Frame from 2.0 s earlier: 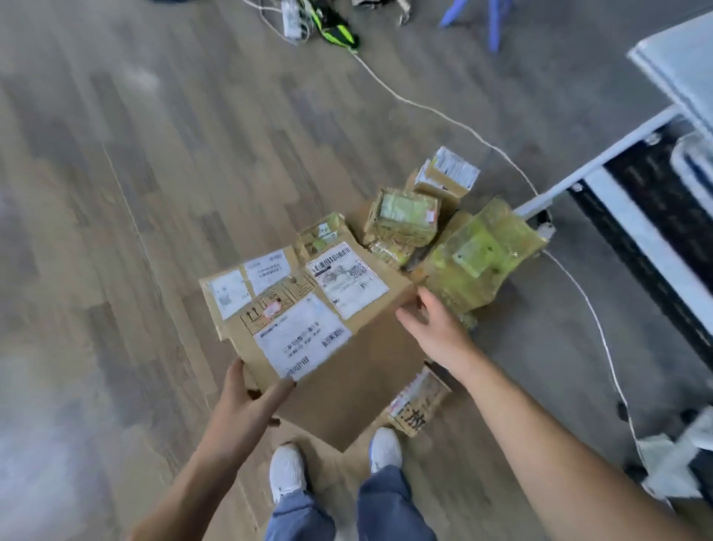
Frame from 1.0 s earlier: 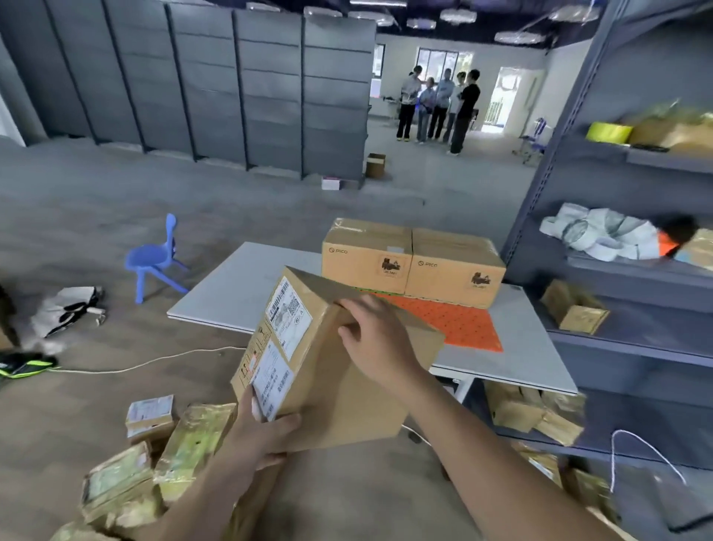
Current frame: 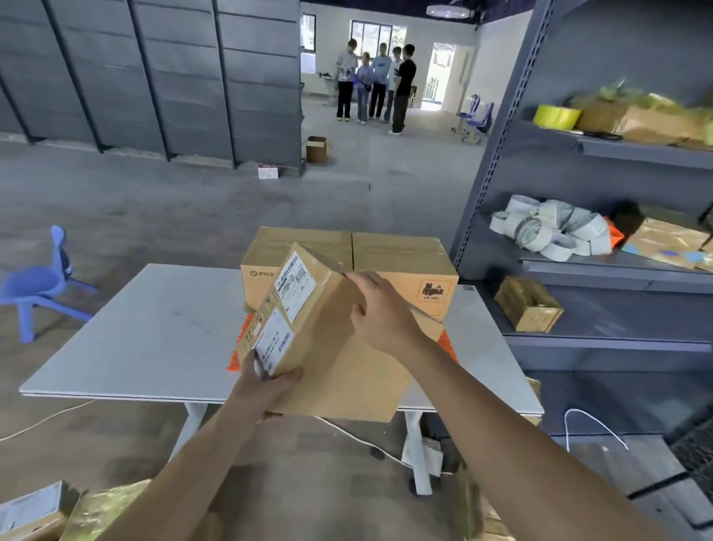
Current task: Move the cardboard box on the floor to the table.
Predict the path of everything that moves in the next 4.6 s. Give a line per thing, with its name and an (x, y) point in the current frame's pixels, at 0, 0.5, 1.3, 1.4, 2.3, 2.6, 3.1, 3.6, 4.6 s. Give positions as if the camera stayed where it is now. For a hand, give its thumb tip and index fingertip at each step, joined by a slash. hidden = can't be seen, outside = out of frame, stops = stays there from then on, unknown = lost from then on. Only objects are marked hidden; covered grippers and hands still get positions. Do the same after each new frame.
PICO cardboard box marked 18: (334, 340) (333, 333) (336, 333) (333, 326) (317, 320) (316, 302) (321, 322) (316, 338) (293, 332)
left hand: (304, 372)/(269, 347) (313, 327)/(277, 292) (294, 321)/(266, 290) (285, 308)/(262, 286) (239, 269)/(256, 279) (208, 257)/(242, 272) (250, 292)/(253, 274) (250, 290)/(249, 289) (221, 334)/(221, 335)
right hand: (361, 306)/(349, 272) (327, 283)/(333, 257) (380, 353)/(391, 349) (379, 340)/(389, 338) (392, 287)/(389, 293) (405, 262)/(394, 273) (414, 273)/(402, 285) (385, 284)/(386, 297) (347, 345)/(353, 345)

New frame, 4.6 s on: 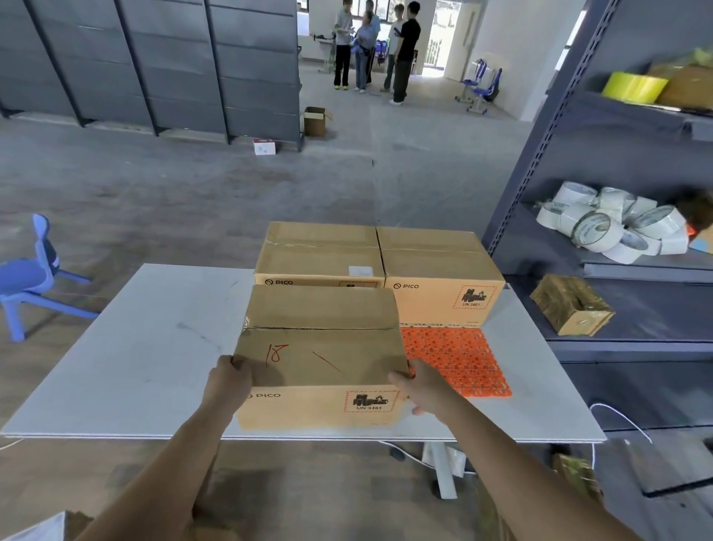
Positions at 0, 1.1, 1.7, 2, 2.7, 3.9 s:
left hand: (238, 366)/(238, 364) (228, 369)/(224, 361) (206, 480)/(192, 452) outside unknown
right hand: (390, 375)/(395, 372) (391, 371)/(400, 359) (395, 455)/(397, 423) outside outside outside

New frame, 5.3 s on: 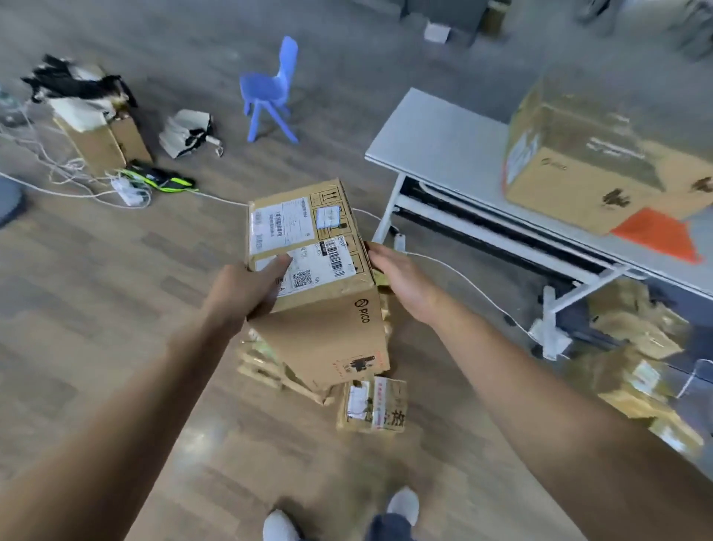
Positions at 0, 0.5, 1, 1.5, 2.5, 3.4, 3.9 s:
PICO cardboard box marked 12: (317, 279) (561, 241) outside outside outside (698, 219) (681, 218)
left hand: (284, 258)/(267, 292) (556, 215)/(531, 248) outside outside outside outside outside
right hand: (365, 249)/(351, 243) (675, 200)/(635, 194) outside outside outside outside outside

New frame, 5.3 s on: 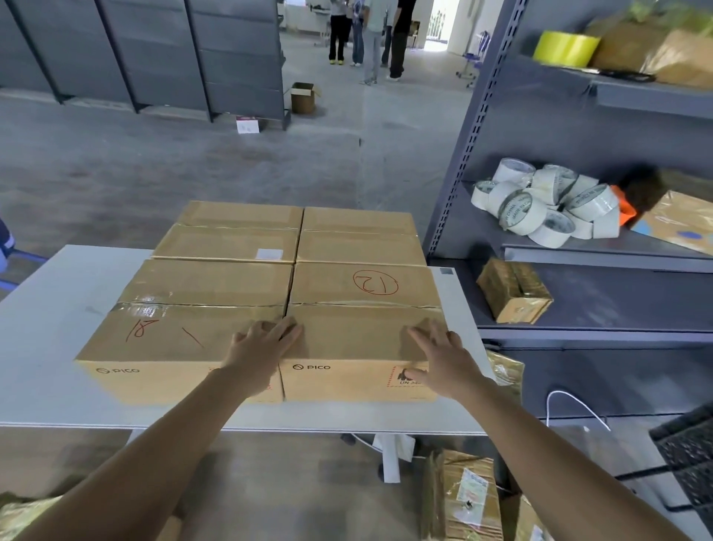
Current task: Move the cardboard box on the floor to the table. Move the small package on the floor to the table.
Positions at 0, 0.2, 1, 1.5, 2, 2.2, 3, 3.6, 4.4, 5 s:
PICO cardboard box marked 12: (362, 329) (364, 329) (385, 327) stops
left hand: (274, 366)/(297, 319) (272, 363)/(297, 318) outside/(161, 479) outside unknown
right hand: (405, 373)/(409, 328) (404, 365)/(409, 324) (305, 487)/(296, 442) outside outside outside outside outside outside (81, 497)/(152, 456)

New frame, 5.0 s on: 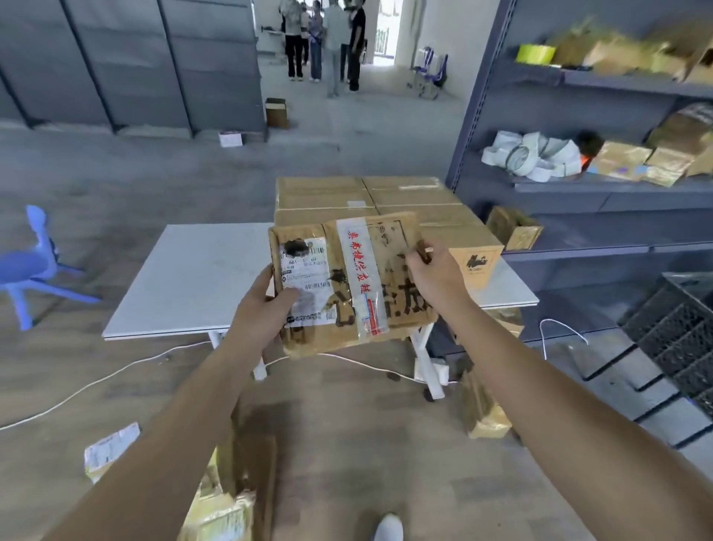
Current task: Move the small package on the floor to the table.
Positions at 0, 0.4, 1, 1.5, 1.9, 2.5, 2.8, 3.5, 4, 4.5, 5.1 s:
small package with red-lettered white tape: (351, 282) (354, 196) (330, 150) (317, 167) (312, 167) (312, 165) (310, 166) (312, 167) (314, 174) stops
left hand: (295, 288)/(293, 260) (317, 179)/(301, 175) (297, 139)/(287, 131) (284, 151)/(286, 147) (279, 149)/(273, 154) (280, 161)/(280, 160) (283, 175)/(285, 171) (281, 176)/(285, 170) (277, 185)/(269, 173) (281, 201)/(275, 187) (243, 311)/(224, 287)
right hand: (407, 248)/(416, 244) (402, 160)/(405, 159) (366, 132)/(373, 126) (345, 145)/(345, 136) (341, 149)/(344, 143) (350, 168)/(346, 163) (347, 184)/(342, 179) (347, 182)/(342, 176) (345, 186)/(349, 178) (350, 201)/(351, 188) (304, 260)/(298, 247)

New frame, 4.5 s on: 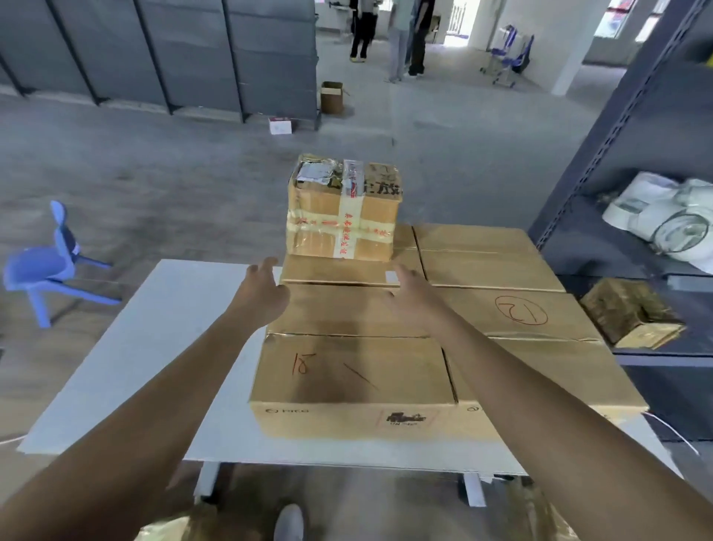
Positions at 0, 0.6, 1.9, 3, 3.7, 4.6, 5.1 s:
long package wrapped in yellow tape: (173, 529) (173, 529) (173, 529) outside outside (299, 502) (428, 428)
left hand: (275, 287)/(273, 257) outside/(107, 520) outside outside outside outside outside/(349, 510)
right hand: (386, 290)/(391, 263) (277, 449)/(276, 403) outside outside outside outside outside/(664, 509)

